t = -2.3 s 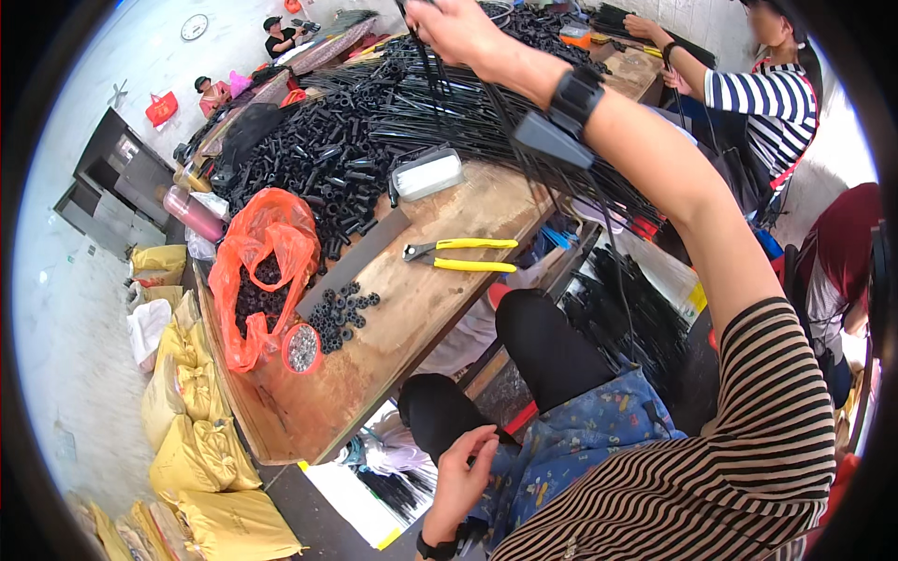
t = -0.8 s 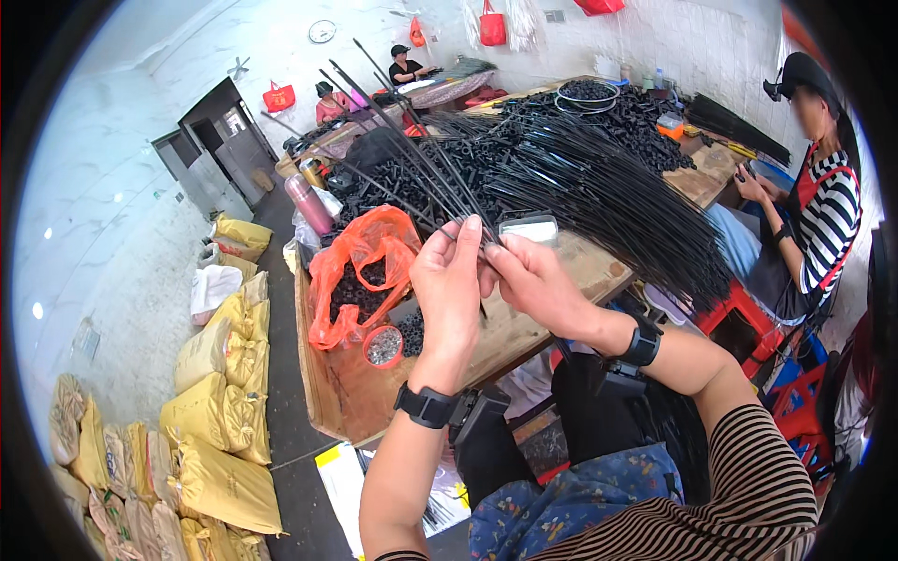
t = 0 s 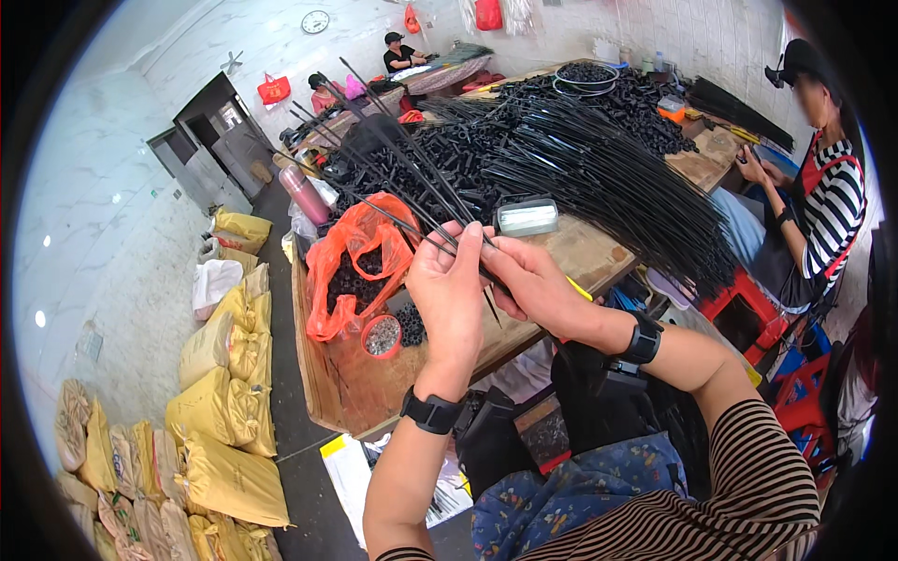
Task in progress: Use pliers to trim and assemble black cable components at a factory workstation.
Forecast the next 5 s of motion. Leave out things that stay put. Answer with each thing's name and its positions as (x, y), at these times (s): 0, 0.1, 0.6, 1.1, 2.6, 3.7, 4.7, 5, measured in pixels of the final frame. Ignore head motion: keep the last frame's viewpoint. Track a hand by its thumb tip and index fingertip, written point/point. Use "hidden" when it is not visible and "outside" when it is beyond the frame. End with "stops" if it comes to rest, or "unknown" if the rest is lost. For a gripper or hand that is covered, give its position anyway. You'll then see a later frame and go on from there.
bundle of thin black umbrella ribs: (446, 227) (446, 228) (447, 232) (447, 234) (443, 274) (459, 264) (469, 307) (464, 305)
left hand: (462, 227)/(462, 226) (465, 229)/(462, 228) (471, 231)/(464, 231) (469, 234)/(463, 234) (442, 245)/(451, 239) (468, 248)/(471, 246) (472, 291)/(503, 285) (472, 295)/(488, 288)
right hand: (488, 246)/(480, 273) (492, 242)/(481, 274) (493, 244)/(485, 277) (489, 251)/(472, 270) (603, 192)/(604, 191) (502, 257)/(509, 259) (483, 293)/(450, 292) (477, 290)/(440, 279)

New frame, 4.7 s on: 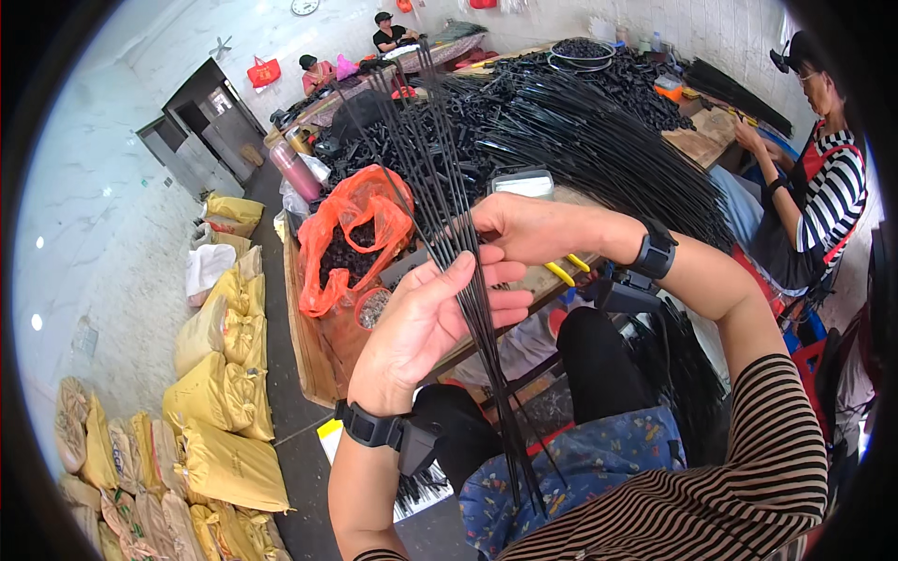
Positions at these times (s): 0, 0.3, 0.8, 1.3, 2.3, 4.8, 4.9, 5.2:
bundle of thin black umbrella ribs: (464, 273) (460, 272) (459, 267) (451, 264) (465, 270) (478, 284) stops
left hand: (468, 254)/(499, 251) (468, 260)/(483, 254) (458, 253)/(484, 251) (452, 252)/(474, 250) (457, 248)/(493, 256) (523, 343)/(493, 285) stops
right hand: (479, 260)/(445, 260) (472, 257)/(434, 246) (475, 251)/(443, 224) (476, 253)/(445, 208) (497, 262)/(460, 249) (475, 257)/(488, 265) (473, 255)/(485, 265) (467, 248)/(475, 259)

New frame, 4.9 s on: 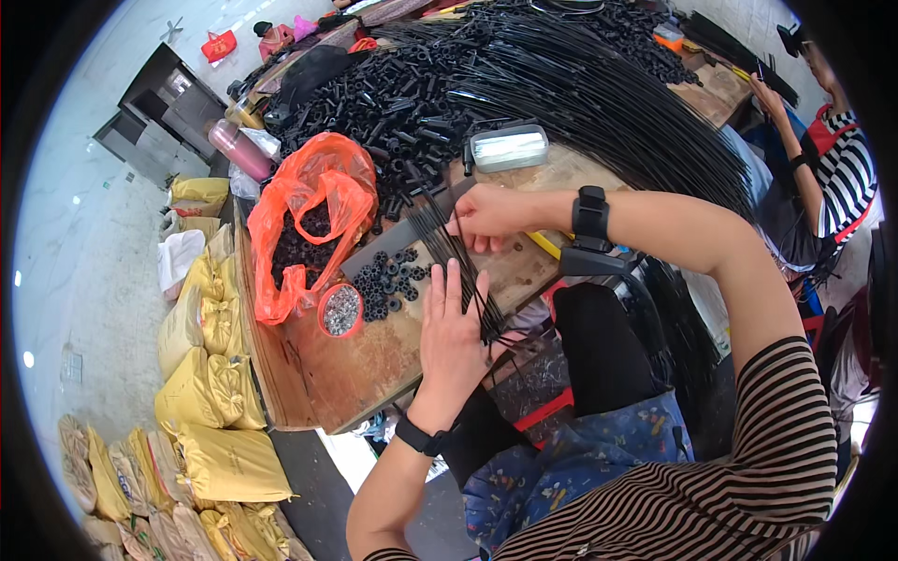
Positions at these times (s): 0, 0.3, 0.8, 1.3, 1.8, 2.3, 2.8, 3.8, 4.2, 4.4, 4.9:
single black hinged umbrella rib: hidden hidden hidden hidden hidden hidden hidden (466, 155) (509, 137) (490, 141) (485, 115)
left hand: (517, 334)/(480, 271) (517, 331)/(477, 272) (519, 328)/(474, 268) (521, 331)/(471, 268) (522, 326)/(482, 264) (532, 325)/(479, 262) (533, 325)/(478, 262) (519, 321)/(485, 267) stops
right hand: (453, 231)/(468, 240) (445, 222)/(455, 232) (450, 214)/(458, 223) (447, 228)/(459, 234) (449, 215)/(457, 208) (456, 211)/(445, 208) (441, 216)/(457, 224) (459, 146)/(463, 168) (523, 94)/(517, 109) (546, 71)/(536, 85) (534, 55)/(540, 71)

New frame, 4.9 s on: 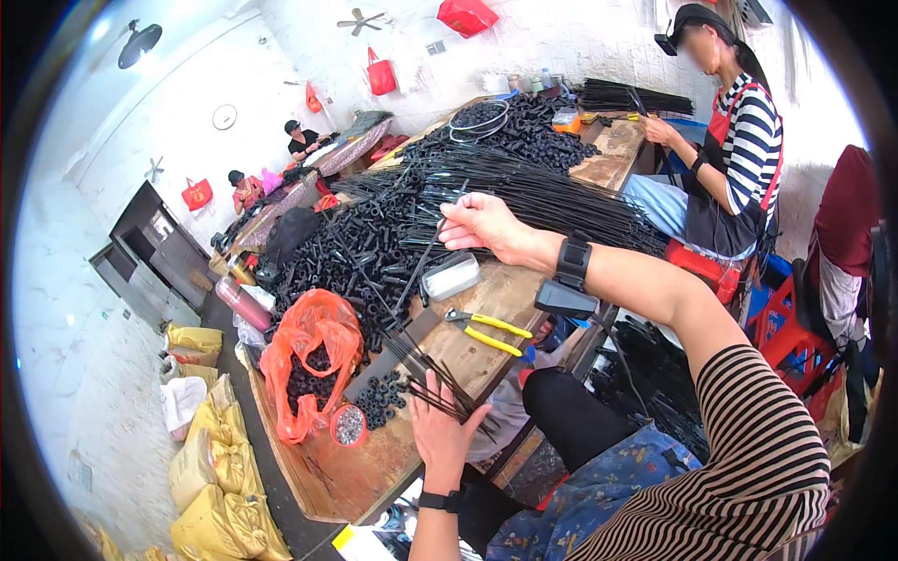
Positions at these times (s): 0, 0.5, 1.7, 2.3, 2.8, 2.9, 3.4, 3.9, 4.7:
single black hinged umbrella rib: (421, 261) (414, 272) (432, 101) (569, 165) (588, 247) (606, 270) outside (316, 487) (320, 439)
left hand: (486, 408)/(443, 379) (485, 404)/(444, 376) (486, 410)/(443, 382) (482, 425)/(426, 393) outside outside unknown
right hand: (443, 205)/(451, 215) (443, 202)/(447, 211) (531, 78)/(523, 86) (591, 60)/(589, 70) (566, 149)/(567, 158) (557, 162)/(558, 173) (429, 363)/(426, 365) (230, 377)/(243, 384) (270, 396)/(285, 398)

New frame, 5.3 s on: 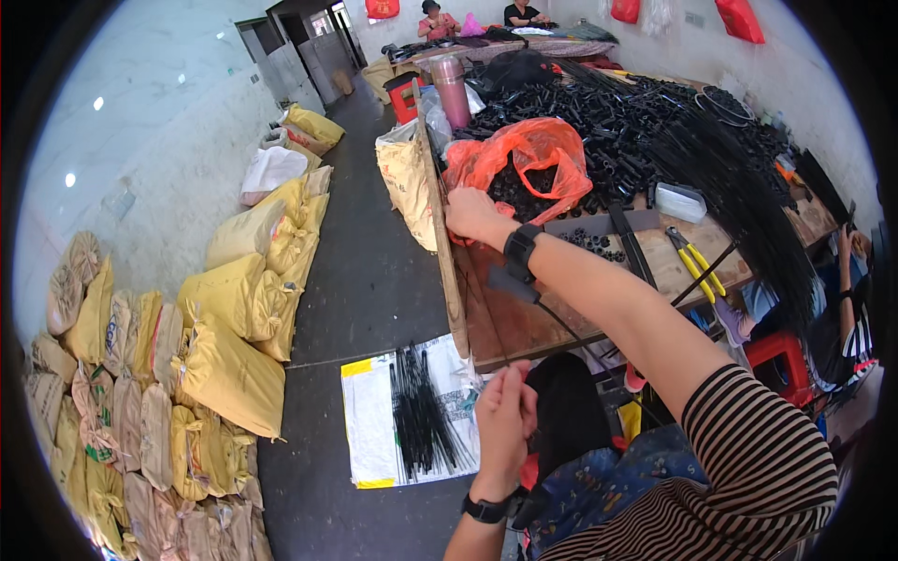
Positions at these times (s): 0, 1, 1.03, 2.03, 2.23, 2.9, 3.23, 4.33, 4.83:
single black hinged umbrella rib: (477, 278) (499, 279) (503, 276) (464, 276) (470, 263) (474, 249) (473, 250) (483, 266) (522, 266)
left hand: (516, 370)/(531, 367) (470, 354)/(481, 354) (471, 352)/(480, 353) (509, 429)/(505, 420) (504, 402)/(500, 393) (512, 382)/(504, 372) (517, 375)/(509, 366) (474, 350)/(467, 347) (515, 381)/(512, 386)
right hand: (450, 212)/(456, 211) (597, 353)/(585, 345) (598, 354)/(586, 346) (449, 190)/(455, 186) (450, 166)/(458, 163) (444, 149)/(442, 146) (444, 148)/(434, 145) (528, 300)/(504, 288) (743, 285)/(732, 274)

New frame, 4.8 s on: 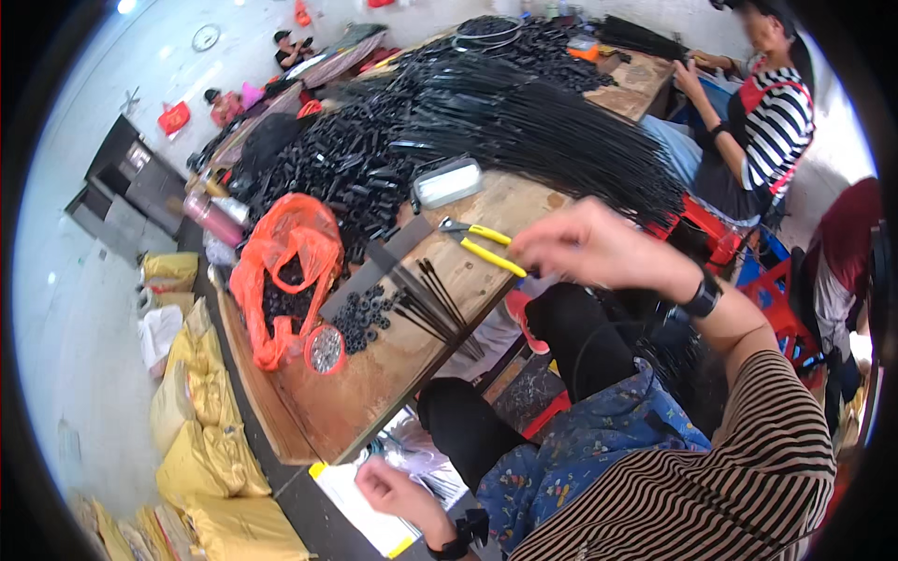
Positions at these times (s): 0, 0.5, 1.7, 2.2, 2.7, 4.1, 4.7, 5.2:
single black hinged umbrella rib: hidden hidden (463, 134) (472, 299) (462, 322) (433, 271) hidden hidden
left hand: (375, 458)/(378, 459) (481, 356)/(432, 303) (476, 325)/(447, 295) (469, 330)/(441, 301) (472, 337)/(427, 289) (491, 320)/(445, 281) (493, 323)/(450, 287) (486, 340)/(435, 291)
right hand: (538, 256)/(518, 250) (526, 147)/(529, 134) (392, 104)/(402, 109) (500, 314)/(503, 307) (491, 343)/(494, 334) (407, 247)/(409, 242) (518, 240)/(522, 236) (457, 199)/(457, 200)

